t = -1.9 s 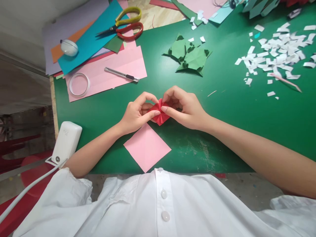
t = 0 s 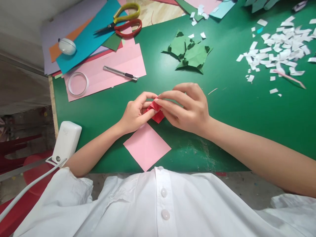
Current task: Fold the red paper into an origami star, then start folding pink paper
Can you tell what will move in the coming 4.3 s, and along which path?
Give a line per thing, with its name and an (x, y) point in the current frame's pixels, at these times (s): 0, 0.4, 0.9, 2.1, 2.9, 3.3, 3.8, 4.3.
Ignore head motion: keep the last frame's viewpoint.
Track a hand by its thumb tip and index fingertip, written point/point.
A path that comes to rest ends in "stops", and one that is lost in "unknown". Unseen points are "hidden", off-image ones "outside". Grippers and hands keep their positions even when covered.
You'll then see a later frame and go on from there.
red origami paper: (157, 111) (159, 111) (160, 115) (160, 115) (160, 116) (160, 117) (160, 112) (163, 113)
left hand: (157, 110)/(157, 101) (160, 109)/(160, 104) (164, 113)/(163, 111) (160, 108)/(158, 111) (162, 109)/(153, 114) (161, 110)/(151, 118) (156, 106)/(151, 102) (157, 109)/(155, 110)
right hand: (159, 105)/(154, 104) (159, 106)/(158, 111) (160, 106)/(159, 107) (161, 103)/(164, 107) (160, 103)/(163, 108) (159, 104)/(162, 110) (159, 108)/(165, 113) (161, 110)/(168, 114)

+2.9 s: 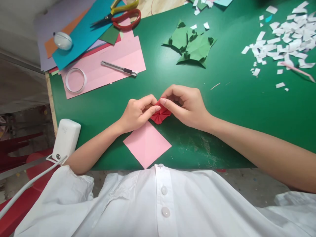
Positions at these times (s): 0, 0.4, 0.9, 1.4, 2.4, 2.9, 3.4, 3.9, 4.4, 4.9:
left hand: (163, 106)/(153, 111) (161, 107)/(151, 115) (157, 102)/(151, 98) (157, 106)/(155, 107) (154, 104)/(156, 108) (156, 103)/(151, 102) (153, 101)/(150, 99) (157, 100)/(154, 101) (158, 103)/(153, 104) (158, 102)/(154, 104)
right hand: (161, 100)/(163, 105) (160, 100)/(162, 107) (160, 105)/(165, 110) (161, 106)/(169, 111) (161, 107)/(168, 112) (156, 107)/(161, 115) (155, 107)/(160, 112) (156, 107)/(164, 115) stops

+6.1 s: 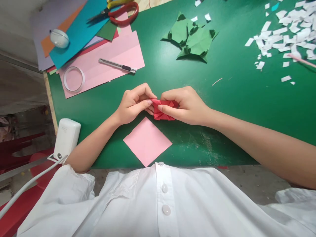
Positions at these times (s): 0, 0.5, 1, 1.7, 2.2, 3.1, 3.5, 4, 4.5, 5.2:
red origami paper: (164, 109) (164, 110) (164, 111) (166, 109) (166, 108) (168, 112) (168, 113) (166, 112) (163, 98) (161, 100)
left hand: (156, 101)/(153, 102) (155, 100)/(153, 101) (161, 104)/(156, 108) (159, 98)/(154, 103) (158, 97)/(154, 102) (159, 98)/(152, 107) (158, 99)/(151, 107) (166, 113)/(154, 111) (158, 96)/(149, 104) (158, 103)/(157, 91)
right hand: (158, 105)/(171, 112) (160, 105)/(171, 112) (159, 108)/(171, 112) (161, 104)/(169, 111) (164, 102)/(171, 109) (162, 101)/(167, 109) (163, 101)/(167, 110) (160, 103)/(164, 112) (155, 103)/(160, 90) (160, 99)/(162, 88)

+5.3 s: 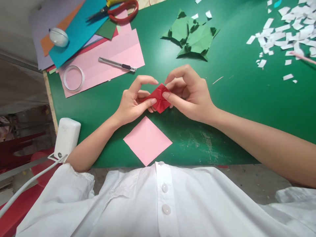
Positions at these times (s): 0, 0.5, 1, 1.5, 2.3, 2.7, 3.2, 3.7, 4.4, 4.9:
red origami paper: (160, 98) (161, 99) (161, 99) (161, 99) (161, 98) (163, 93) (164, 91) (159, 102) stops
left hand: (159, 102)/(159, 84) (159, 103)/(164, 84) (159, 103)/(163, 86) (160, 102)/(163, 87) (159, 100)/(156, 89) (157, 95)/(154, 83) (153, 96)/(157, 84) (153, 98)/(159, 91) (159, 98)/(158, 95) (160, 98)/(157, 96)
right hand: (162, 94)/(163, 87) (161, 94)/(162, 90) (163, 93)/(162, 90) (163, 94)/(161, 91) (159, 94)/(162, 91) (161, 87)/(166, 84) (164, 84)/(169, 81) (162, 95)/(159, 93) stops

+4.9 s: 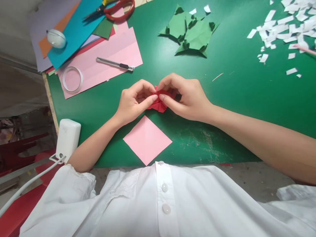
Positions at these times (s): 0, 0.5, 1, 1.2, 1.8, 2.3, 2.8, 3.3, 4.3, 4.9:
left hand: (159, 97)/(156, 95) (159, 97)/(156, 96) (158, 98)/(158, 93) (158, 98)/(158, 93) (151, 96)/(153, 95) (152, 92)/(154, 91) (156, 96)/(159, 85) (160, 101)/(162, 90) (161, 104)/(152, 95) (161, 104)/(153, 94)
right hand: (161, 96)/(158, 94) (162, 96)/(158, 94) (160, 95)/(158, 92) (162, 94)/(158, 92) (166, 97)/(156, 95) (158, 97)/(157, 90) (162, 91)/(155, 91) (158, 90)/(157, 91) (157, 95)/(156, 98) (158, 94)/(158, 95)

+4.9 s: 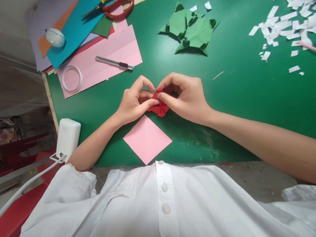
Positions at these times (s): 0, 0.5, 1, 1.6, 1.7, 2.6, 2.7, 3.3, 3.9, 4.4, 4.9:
red origami paper: (159, 104) (158, 103) (156, 101) (155, 97) (155, 97) (160, 100) stops
left hand: (161, 103)/(153, 93) (159, 98)/(153, 96) (157, 92)/(152, 102) (153, 89)/(150, 99) (152, 88)/(150, 98) (154, 95)/(156, 94) (155, 96)/(156, 95) (149, 89)/(149, 89) (153, 91)/(150, 92) (155, 93)/(151, 91) (153, 93)/(150, 95)
right hand: (158, 93)/(158, 94) (156, 91)/(164, 85) (157, 93)/(159, 88) (155, 98)/(160, 100) (155, 96)/(158, 101) (158, 97)/(165, 101) (158, 98)/(166, 101) (153, 96)/(155, 102) (155, 96)/(162, 103) (160, 96)/(164, 102) (159, 96)/(166, 103)

